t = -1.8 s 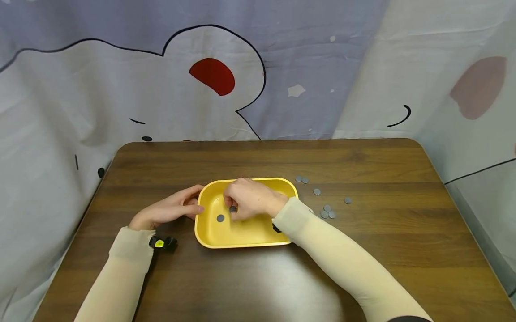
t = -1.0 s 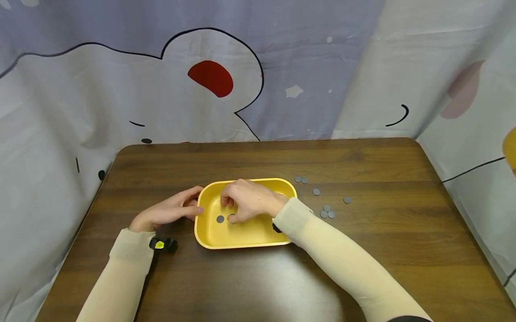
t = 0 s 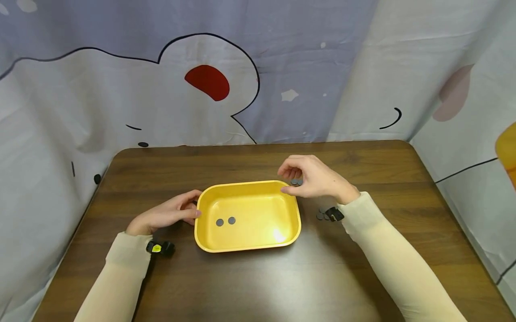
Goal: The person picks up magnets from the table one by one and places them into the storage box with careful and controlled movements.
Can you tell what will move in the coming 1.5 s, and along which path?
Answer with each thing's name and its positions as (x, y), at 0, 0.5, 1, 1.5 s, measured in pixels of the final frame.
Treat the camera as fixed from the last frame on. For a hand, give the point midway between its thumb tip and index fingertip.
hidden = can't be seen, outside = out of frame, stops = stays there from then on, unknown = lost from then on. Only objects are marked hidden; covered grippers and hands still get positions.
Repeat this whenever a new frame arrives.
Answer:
right hand: (277, 184) (326, 192) (339, 201) (335, 200)

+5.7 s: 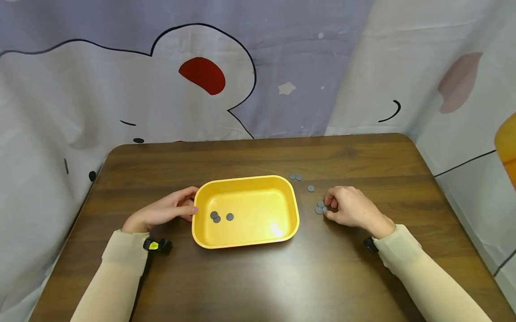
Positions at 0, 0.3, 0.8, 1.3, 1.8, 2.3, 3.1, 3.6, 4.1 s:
small gray disc magnet: hidden (326, 210) (331, 211) (326, 207) (278, 187) (227, 198) (225, 211) stops

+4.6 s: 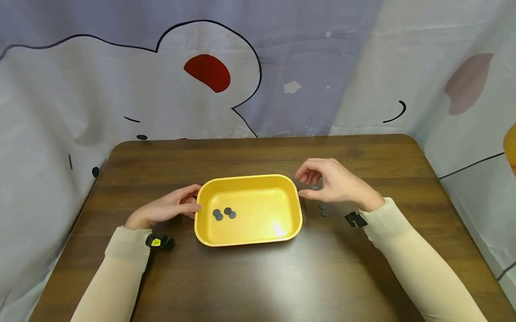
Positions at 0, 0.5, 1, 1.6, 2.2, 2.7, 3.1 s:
small gray disc magnet: (322, 206) (322, 206) (324, 206) (335, 208) (339, 211) (334, 208) (307, 192)

